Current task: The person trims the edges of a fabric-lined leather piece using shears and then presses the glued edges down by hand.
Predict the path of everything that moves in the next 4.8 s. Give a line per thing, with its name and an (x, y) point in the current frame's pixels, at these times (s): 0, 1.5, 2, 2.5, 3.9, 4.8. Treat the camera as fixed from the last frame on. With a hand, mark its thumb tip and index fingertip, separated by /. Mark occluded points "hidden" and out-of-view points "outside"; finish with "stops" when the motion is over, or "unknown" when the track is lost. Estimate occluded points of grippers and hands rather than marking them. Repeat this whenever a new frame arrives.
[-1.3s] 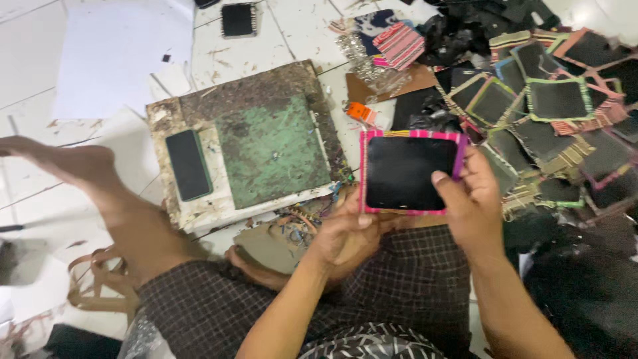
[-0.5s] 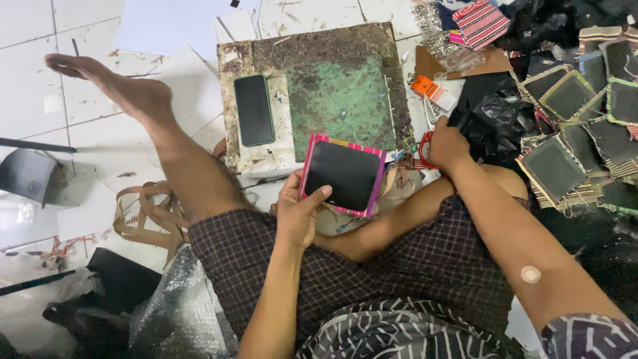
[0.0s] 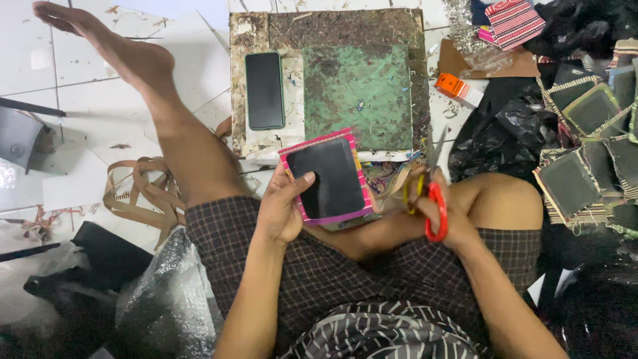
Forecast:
black leather piece with pink striped fabric: (327, 178) (339, 259) (339, 261) (331, 175) (364, 201) (336, 177)
shears with red and yellow handles: (431, 187) (405, 237) (409, 234) (393, 213) (420, 182) (401, 198)
left hand: (313, 176)/(304, 152) (344, 251)/(363, 227) (343, 250)/(361, 232) (327, 185)/(302, 161) (361, 221)/(350, 187) (338, 188)/(305, 175)
right hand: (411, 197)/(407, 177) (395, 260)/(384, 235) (397, 250)/(391, 233) (376, 210)/(373, 208) (392, 183)/(396, 166) (386, 195)/(389, 203)

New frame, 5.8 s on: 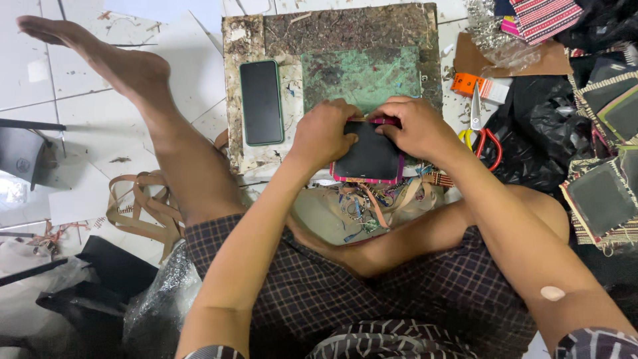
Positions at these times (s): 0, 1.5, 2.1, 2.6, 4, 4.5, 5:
left hand: (354, 139)/(358, 121) (350, 145)/(353, 123) (354, 144)/(350, 108) (360, 138)/(360, 123) (342, 173)/(332, 160) (353, 143)/(354, 128) (357, 143)/(355, 135)
right hand: (374, 129)/(370, 118) (397, 141)/(388, 123) (377, 127)/(374, 118) (392, 128)/(386, 128) (381, 137)/(377, 111) (371, 133)/(373, 128) (388, 133)/(387, 137)

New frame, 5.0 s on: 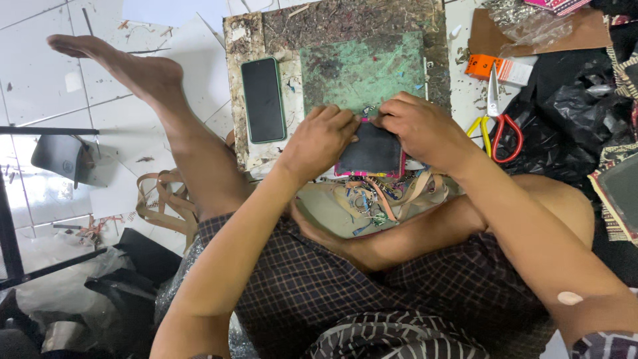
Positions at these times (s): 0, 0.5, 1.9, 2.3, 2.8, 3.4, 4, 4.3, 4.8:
black leather piece with pink striped fabric: (370, 148) (373, 149) (363, 148) (363, 153) (364, 151) (371, 158) (375, 228) (375, 233) (368, 237)
left hand: (355, 137)/(354, 128) (356, 139)/(364, 126) (346, 136)/(345, 119) (350, 135)/(352, 117) (349, 135)/(354, 124) (356, 147)/(349, 134) (358, 213)/(360, 207) (353, 213)/(356, 207) (353, 234)/(363, 233)
right hand: (387, 126)/(388, 129) (387, 127)/(396, 130) (374, 127)/(373, 109) (363, 124)/(362, 117) (377, 125)/(375, 123) (375, 149)/(381, 95) (375, 217)/(372, 202) (371, 220)/(372, 206) (376, 243)/(371, 237)

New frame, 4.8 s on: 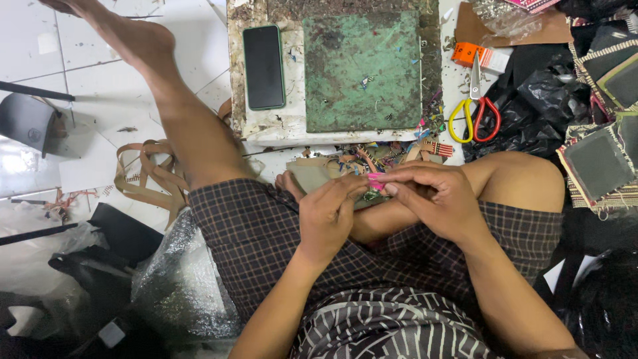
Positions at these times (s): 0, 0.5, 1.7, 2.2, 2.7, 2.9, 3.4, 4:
black leather piece with pink striped fabric: (376, 183) (380, 190) (372, 190) (375, 201) (373, 197) (382, 192) (399, 193) (389, 194)
left hand: (360, 184)/(370, 181) (366, 209)/(381, 210) (375, 222)/(381, 218) (373, 219)/(379, 218) (376, 219)/(378, 216) (376, 216)/(380, 216) (377, 215)/(381, 207) (377, 217)/(384, 220)
right hand: (385, 187)/(379, 182) (394, 218)/(388, 206) (398, 228)/(392, 220) (392, 224)/(389, 215) (392, 217)/(391, 210) (388, 214)/(388, 212) (395, 222)/(389, 205) (401, 227)/(395, 218)

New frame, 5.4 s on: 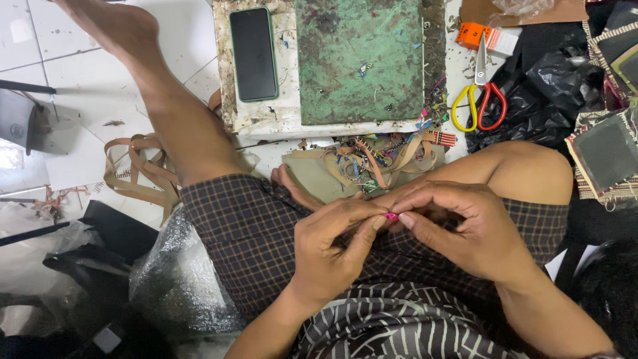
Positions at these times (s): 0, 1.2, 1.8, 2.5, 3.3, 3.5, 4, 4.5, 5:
black leather piece with pink striped fabric: (392, 216) (390, 215) (389, 214) (387, 210) (387, 214) (384, 212) (384, 216) (388, 221) (430, 172)
left hand: (384, 219)/(386, 214) (382, 216)/(383, 211) (379, 210)/(384, 202) (382, 211)/(380, 209) (384, 209)/(388, 204) (380, 210)/(381, 210) (384, 212)/(381, 214) (387, 214)/(389, 214) (328, 179)/(377, 157)
right hand: (403, 220)/(391, 212) (394, 212)/(387, 207) (398, 205)/(393, 202) (395, 207)/(392, 203) (399, 215)/(398, 202) (396, 214)/(405, 193) (396, 217)/(389, 203) (403, 221)/(385, 207) (413, 218)/(413, 221)

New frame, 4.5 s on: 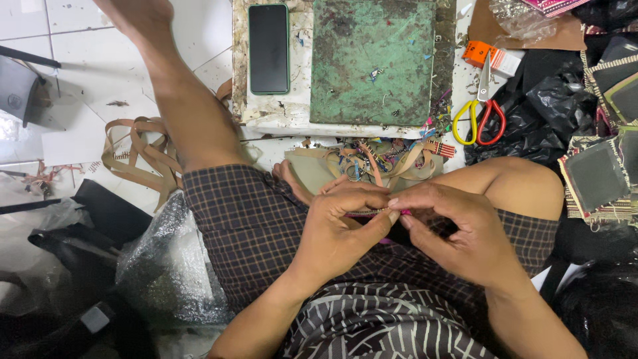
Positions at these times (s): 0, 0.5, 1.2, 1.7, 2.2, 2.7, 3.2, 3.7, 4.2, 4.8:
black leather piece with pink striped fabric: (395, 218) (438, 175) (416, 206) (394, 202) (408, 214) (411, 217) (403, 202) (406, 206) (405, 212) (412, 209)
left hand: (395, 211)/(396, 211) (339, 173)/(387, 156) (410, 224)/(406, 180) (393, 202)/(395, 193) (394, 214)/(399, 205) (404, 217)/(405, 216) (401, 215)/(404, 212) (399, 216)/(402, 211) (398, 217)/(401, 207) (397, 205)/(403, 202)
right hand: (408, 219)/(392, 204) (417, 218)/(418, 221) (418, 207)/(419, 191) (413, 202)/(404, 190) (414, 218)/(410, 208) (419, 218)/(416, 212) (416, 220)/(411, 212) (416, 221)/(410, 213) (413, 219)/(403, 199) (413, 218)/(406, 203)

